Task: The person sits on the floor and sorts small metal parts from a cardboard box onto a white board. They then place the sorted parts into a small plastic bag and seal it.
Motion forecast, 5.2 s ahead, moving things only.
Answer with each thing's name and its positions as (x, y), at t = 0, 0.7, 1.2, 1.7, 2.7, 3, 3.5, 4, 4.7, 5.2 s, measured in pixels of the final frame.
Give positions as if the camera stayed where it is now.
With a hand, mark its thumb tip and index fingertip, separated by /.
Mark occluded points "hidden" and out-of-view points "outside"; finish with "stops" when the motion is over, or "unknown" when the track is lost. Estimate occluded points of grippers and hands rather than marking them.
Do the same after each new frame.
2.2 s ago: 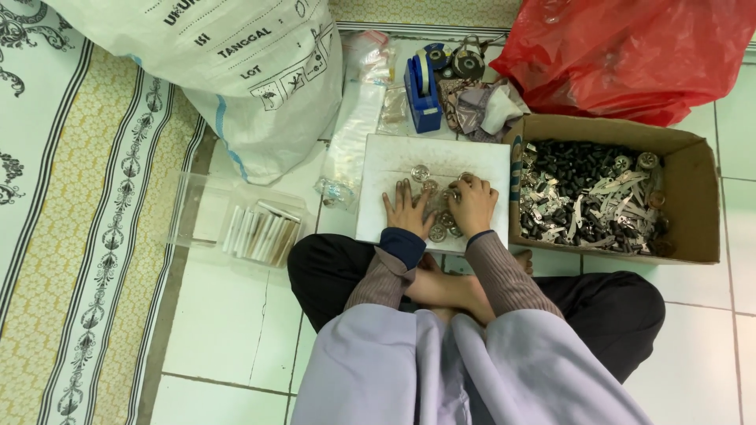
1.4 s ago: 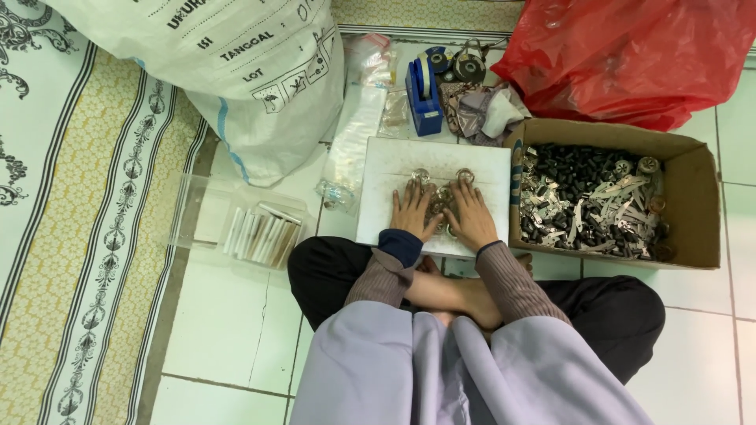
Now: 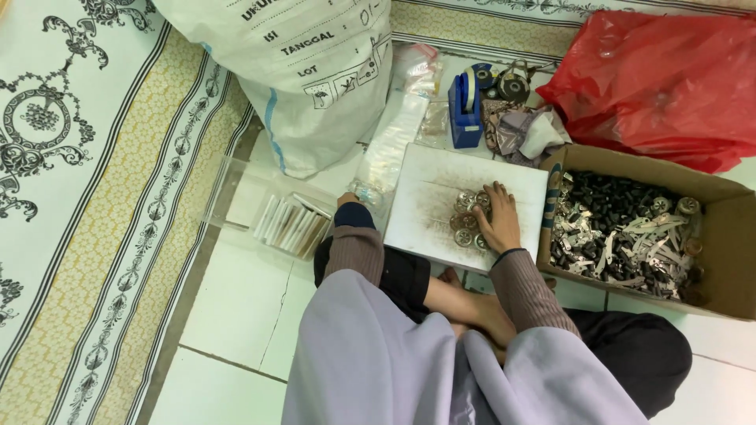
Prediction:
clear plastic bag: hidden hidden (366, 177) (464, 229) (468, 215) (463, 228) (456, 219) (475, 217) (452, 207) (439, 200)
left hand: (370, 181)/(366, 170) (375, 186)/(377, 185) (361, 181)/(359, 181) (464, 249)/(461, 243) (453, 251)/(450, 242) (435, 246)/(434, 240) (406, 205)/(408, 202) (411, 203)/(410, 185) (464, 244)/(456, 228) (453, 226)/(447, 216)
right hand: (473, 207)/(484, 185) (451, 232)/(464, 202) (460, 224)/(464, 205) (449, 246)/(471, 207) (490, 208)/(489, 185) (490, 213)/(509, 182) (502, 213)/(500, 211) (544, 208)/(545, 200) (501, 210)/(506, 217) (453, 226)/(452, 224)

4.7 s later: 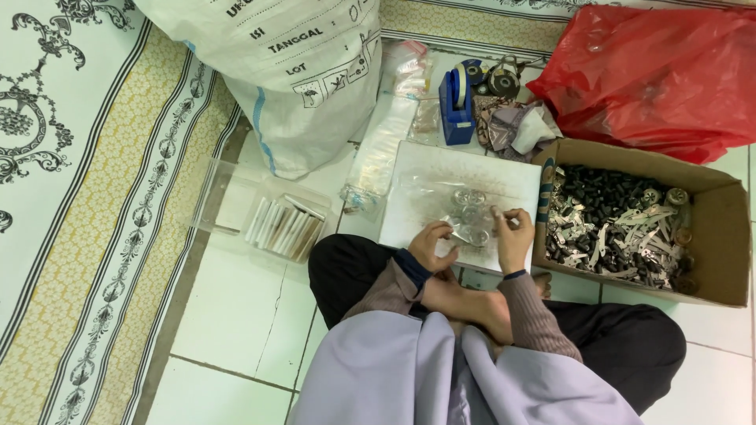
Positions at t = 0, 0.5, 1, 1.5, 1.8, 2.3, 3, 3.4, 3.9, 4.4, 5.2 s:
clear plastic bag: (446, 208) (434, 201) (436, 199) (435, 196) (431, 200) (432, 199) (430, 204) (426, 209) (433, 213) (446, 217) (404, 219)
round metal disc: hidden hidden hidden hidden hidden hidden hidden (471, 239) (491, 220) (408, 224) hidden
left hand: (460, 246)/(452, 229) (449, 228)/(442, 217) (449, 227)/(450, 222) (438, 218)/(435, 214) (421, 211)/(421, 207) (440, 218)/(440, 214) (445, 218)/(443, 216) (414, 197)/(412, 196) (429, 201)/(424, 198) (474, 215)/(471, 212) (408, 201)/(402, 199)
right hand: (496, 210)/(502, 217) (448, 228)/(448, 225) (449, 224)/(453, 220) (465, 216)/(467, 211) (467, 214)/(469, 201) (469, 231)/(472, 210) (464, 225)/(467, 212) (465, 245)/(468, 226) (476, 227)/(484, 208) (492, 217)/(502, 202) (470, 249)/(480, 225)

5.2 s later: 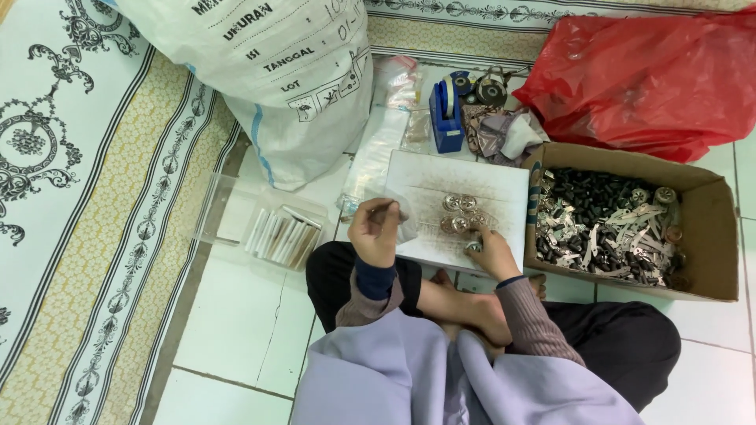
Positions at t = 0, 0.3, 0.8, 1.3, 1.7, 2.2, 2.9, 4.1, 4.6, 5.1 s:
clear plastic bag: (396, 222) (432, 222) (439, 219) (408, 223) (427, 222) (442, 222) (431, 201) (450, 222) (459, 219) (444, 207)
round metal disc: (472, 248) (483, 220) (405, 236) (406, 239) (407, 241) (408, 243) hidden hidden hidden hidden
round metal disc: (449, 224) (449, 224) (449, 224) (449, 224) (465, 222) (481, 211) hidden hidden hidden hidden
left hand: (398, 205)/(393, 203) (446, 210)/(443, 205) (464, 211)/(462, 211) (402, 206)/(397, 204) (437, 200)/(433, 199) (471, 213)/(468, 211) (417, 200)/(411, 201) (445, 212)/(439, 210) (449, 205)/(446, 205) (424, 198)/(420, 199)
right hand: (465, 252)/(474, 229) (477, 224)/(481, 210) (477, 208)/(483, 191) (461, 236)/(457, 215) (462, 231)/(467, 216) (480, 212)/(497, 186) (464, 224)/(470, 199) (482, 202)/(487, 190) (483, 201)/(487, 189) (460, 225)/(461, 209)

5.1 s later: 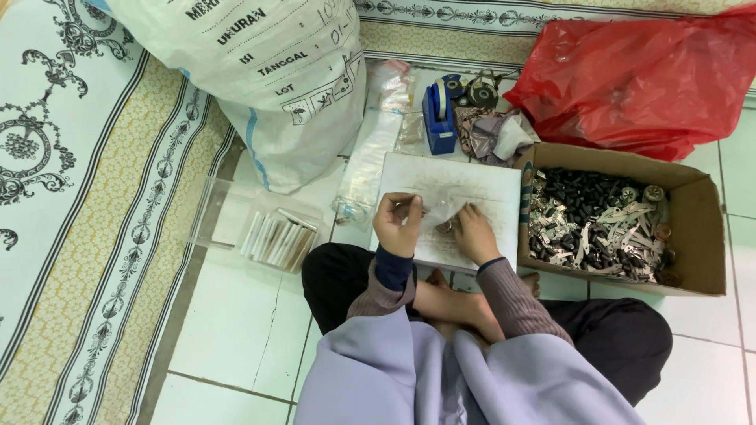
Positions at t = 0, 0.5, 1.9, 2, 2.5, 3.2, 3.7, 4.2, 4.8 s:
clear plastic bag: (437, 205) (451, 217) (442, 218) (446, 219) (447, 215) (438, 213) (440, 218) (405, 213) (439, 212)
round metal disc: (444, 200) (444, 200) (444, 200) (444, 200) (444, 200) (444, 200) hidden hidden (474, 206)
left hand: (417, 198)/(413, 198) (436, 206)/(433, 207) (421, 205)/(419, 206) (426, 207)/(422, 206) (426, 201)/(423, 201) (415, 200)/(414, 201) (430, 203)/(428, 203) (371, 201)/(370, 200) (422, 198)/(420, 199)
right hand: (453, 225)/(455, 209) (464, 221)/(471, 211) (452, 229)/(460, 241) (474, 210)/(472, 208) (471, 208)/(470, 182) (473, 230)/(474, 224) (451, 214)/(440, 203) (440, 224)/(437, 203) (484, 203)/(483, 200)

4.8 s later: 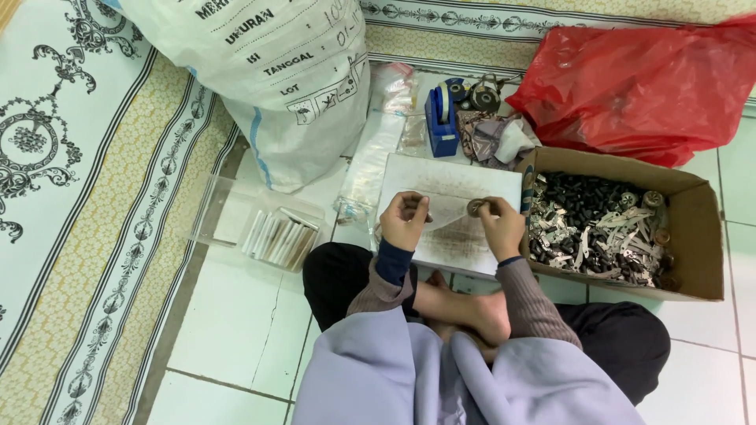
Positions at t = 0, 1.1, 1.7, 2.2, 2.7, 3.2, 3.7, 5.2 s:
clear plastic bag: (442, 213) (440, 216) (449, 219) (444, 215) (455, 219) (452, 219) (456, 227) (508, 201)
round metal disc: hidden (471, 229) (471, 230) (471, 230) (457, 258) (465, 208) hidden hidden
left hand: (425, 199)/(423, 200) (424, 201)/(422, 202) (434, 201)/(432, 202) (420, 192)/(419, 191) (436, 199)/(433, 196) (440, 201)/(437, 199) (433, 208)/(434, 204) (447, 227)/(437, 229)
right hand: (485, 206)/(484, 202) (465, 234)/(468, 225) (457, 206)/(461, 199) (464, 236)/(475, 215) (457, 267)/(452, 261) (473, 208)/(479, 195) (418, 252)/(448, 205) (457, 235)/(455, 216)

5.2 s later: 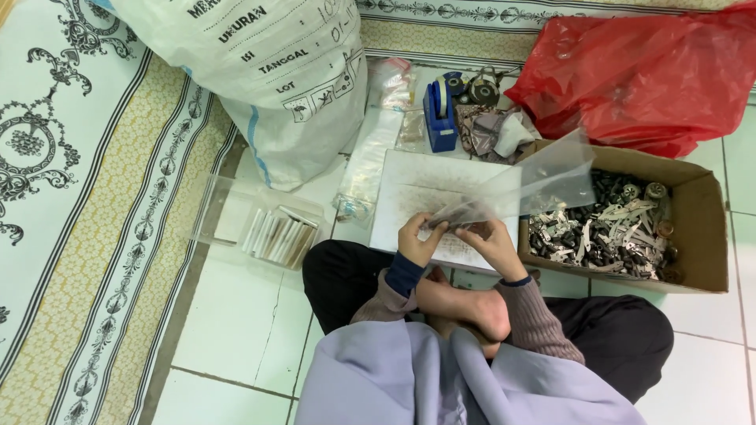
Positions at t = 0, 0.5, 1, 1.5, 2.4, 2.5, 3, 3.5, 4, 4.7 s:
clear plastic bag: (508, 195) (502, 180) (433, 208) (447, 194) (476, 190) (455, 188) (474, 218) (461, 230) stops
left hand: (447, 222)/(436, 224) (436, 210)/(434, 211) (470, 251)/(457, 227) (459, 233)/(455, 227) (457, 235)/(448, 221) (459, 226)/(452, 218) (451, 232)/(447, 226) (451, 222)/(449, 232) (445, 221)/(448, 224) (440, 218)/(436, 216)
right hand: (457, 230)/(455, 210) (469, 213)/(450, 226) (482, 217)/(477, 221) (489, 213)/(477, 216) (486, 215)/(479, 212) (482, 218)/(474, 215) (478, 220)/(469, 233) (485, 226)/(473, 235) (490, 228)/(474, 232) (487, 236)/(473, 236)

